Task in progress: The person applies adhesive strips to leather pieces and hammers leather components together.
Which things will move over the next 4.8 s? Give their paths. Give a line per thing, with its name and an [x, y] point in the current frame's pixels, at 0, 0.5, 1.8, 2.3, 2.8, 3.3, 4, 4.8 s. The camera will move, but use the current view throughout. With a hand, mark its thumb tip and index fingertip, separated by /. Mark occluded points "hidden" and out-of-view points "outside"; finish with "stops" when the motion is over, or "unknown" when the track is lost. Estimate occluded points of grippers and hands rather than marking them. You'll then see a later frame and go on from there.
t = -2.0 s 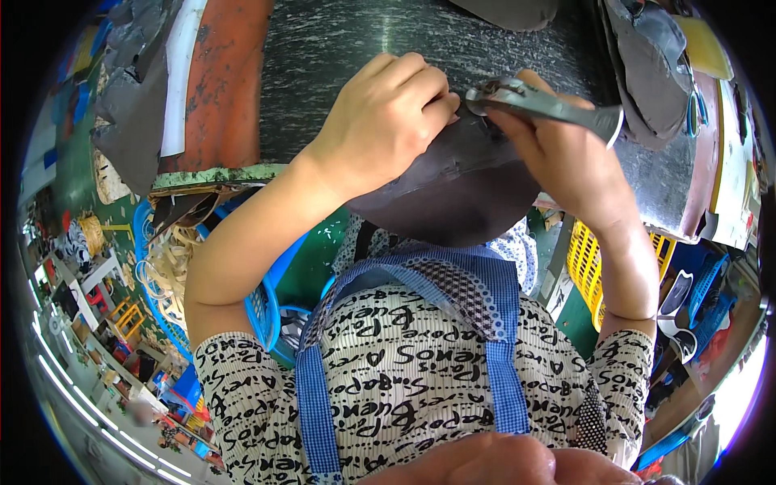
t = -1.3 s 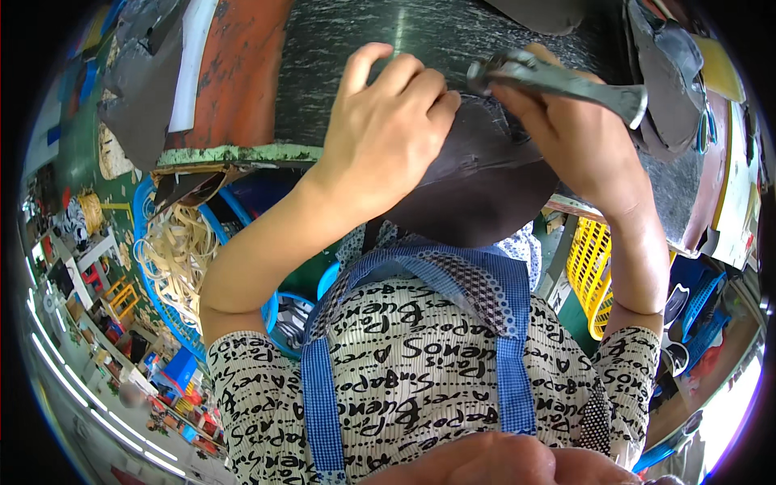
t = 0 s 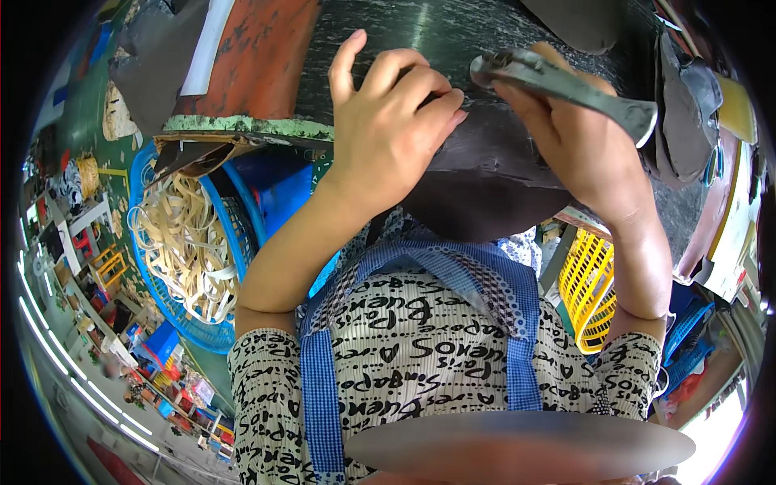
metal hammer: [564, 87] [570, 87] [669, 125] [624, 123] [707, 178] [589, 161] [587, 138] [563, 109]
dark brown leather piece: [483, 176] [484, 175] outside [583, 17] stops
dark brown leather piece: [155, 70] [155, 70] [155, 70] [170, 61] outside [472, 181] [475, 181] [461, 176]
left hand: [453, 117]/[454, 101] [456, 120]/[456, 101] outside [161, 44]/[146, 53] outside [478, 88]/[505, 78] [469, 104]/[496, 88] [446, 109]/[460, 93]
right hand: [493, 91]/[510, 84] [493, 91]/[513, 83] [638, 108]/[639, 103] [575, 112]/[591, 124] [668, 149]/[672, 139] [542, 155]/[555, 150] [534, 126]/[549, 117] [502, 104]/[519, 95]

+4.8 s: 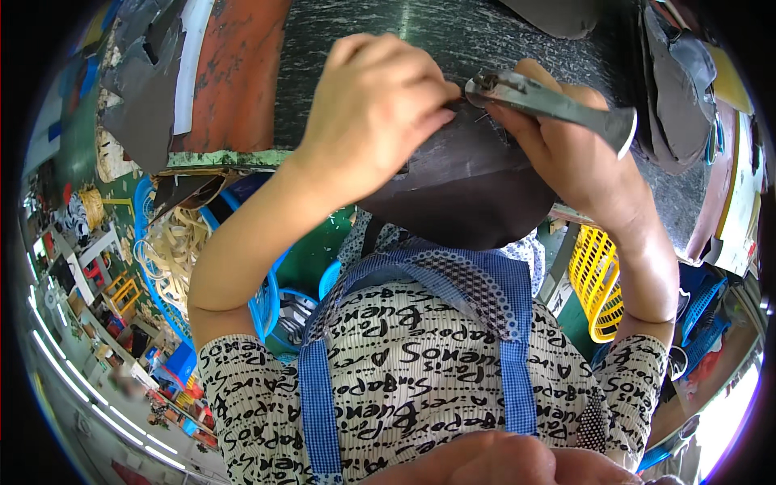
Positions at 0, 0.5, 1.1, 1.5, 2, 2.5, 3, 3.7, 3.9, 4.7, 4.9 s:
metal hammer: [552, 105] [533, 87] [522, 84] [524, 62] [531, 72] [520, 78] [488, 69] [531, 99] [538, 92] [637, 134] [620, 145]
dark brown leather piece: [461, 179] [469, 180] [453, 183] [448, 180] [456, 182] [458, 175] [460, 179] [461, 177] [460, 173] [557, 10] [557, 10]
left hand: [439, 116]/[451, 100] [421, 130]/[424, 107] [413, 118]/[414, 102] [409, 123]/[407, 109] [416, 128]/[410, 106] [421, 130]/[412, 119] [422, 135]/[413, 121] [428, 133]/[408, 128] [425, 128]/[400, 117] [140, 75]/[122, 58] [151, 83]/[137, 85]
right hand: [493, 107]/[507, 96] [472, 98]/[477, 77] [466, 103]/[469, 85] [449, 88]/[454, 67] [464, 89]/[462, 69] [455, 91]/[468, 75] [445, 99]/[458, 86] [447, 93]/[460, 82] [450, 107]/[465, 94] [593, 128]/[607, 138] [575, 140]/[589, 148]

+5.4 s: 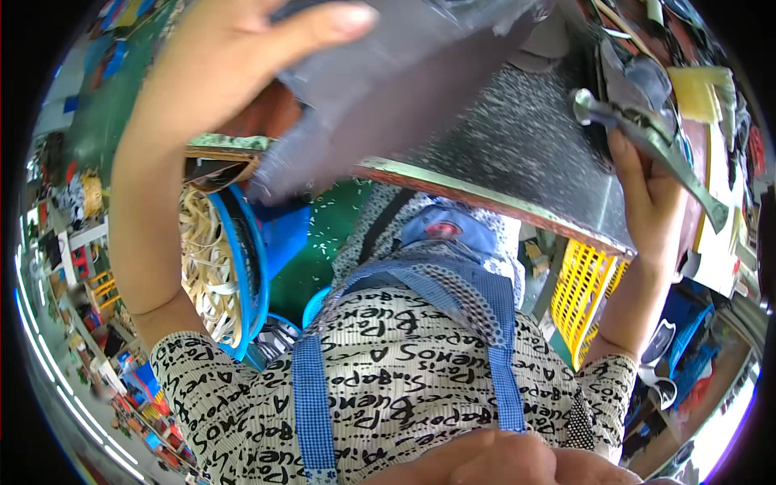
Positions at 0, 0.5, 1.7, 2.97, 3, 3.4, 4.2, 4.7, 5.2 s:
metal hammer: [649, 145] [550, 169] [551, 149] [543, 110] [551, 108] [524, 134] [504, 126] [502, 133] [505, 133]
dark brown leather piece: [388, 85] [453, 195] [458, 199] [465, 186] [464, 186] [463, 191] [454, 188] stops
left hand: [368, 41]/outside [457, 134]/[482, 117] [455, 144]/[469, 133] [425, 154]/[431, 139] [426, 154]/[432, 139] [434, 146]/[441, 135] [426, 150]/[430, 134] [430, 151]/[429, 132] [430, 148]/[424, 138]
right hand: [603, 138]/[607, 126] [515, 167]/[526, 163] [505, 145]/[523, 146] [494, 116]/[496, 102] [499, 115]/[500, 102] [489, 127]/[496, 123] [460, 137]/[467, 126] [461, 142]/[473, 134] [461, 142]/[477, 133]

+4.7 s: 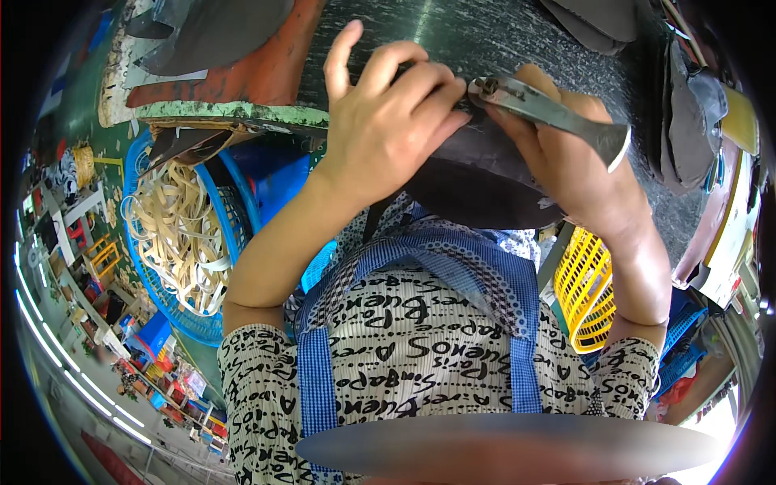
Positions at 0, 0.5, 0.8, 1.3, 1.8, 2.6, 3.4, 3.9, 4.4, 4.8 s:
metal hammer: [549, 112] [555, 115] [562, 118] [549, 131] [670, 184] [672, 176] [589, 164] [601, 128] [597, 119] [575, 111]
dark brown leather piece: [479, 170] [477, 165] [485, 168] [480, 163] outside stops
dark brown leather piece: [218, 30] [218, 30] [218, 30] [218, 30] [218, 30] [308, 16] [500, 164] [498, 169] stops
stack of dark leather pieces: [200, 28] [200, 28] [200, 28] [200, 28] [200, 28] outside [272, 25] stops
left hand: [452, 115]/[453, 92] [452, 111]/[446, 98] [454, 120]/[454, 111] [452, 105]/[447, 90] unknown
right hand: [495, 113]/[512, 105] [496, 115]/[519, 107] [495, 100]/[515, 92] [495, 121]/[512, 105] [634, 162]/[633, 164] [628, 148]/[630, 149] [547, 150]/[560, 146] [542, 109]/[559, 104] [532, 103]/[552, 103] [523, 101]/[538, 97]

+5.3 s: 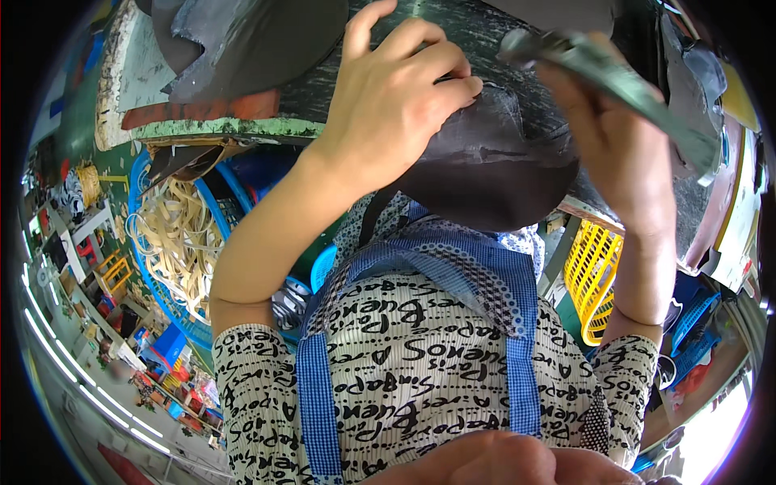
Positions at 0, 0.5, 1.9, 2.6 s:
metal hammer: [610, 85] [581, 71] [533, 74] [543, 63]
left hand: [458, 101]/[466, 89] [441, 108]/[453, 91] [437, 107]/[430, 80] [442, 108]/[432, 102]
right hand: [531, 79]/[535, 53] [510, 83]/[517, 61] [473, 90]/[484, 73] [468, 69]/[479, 53]

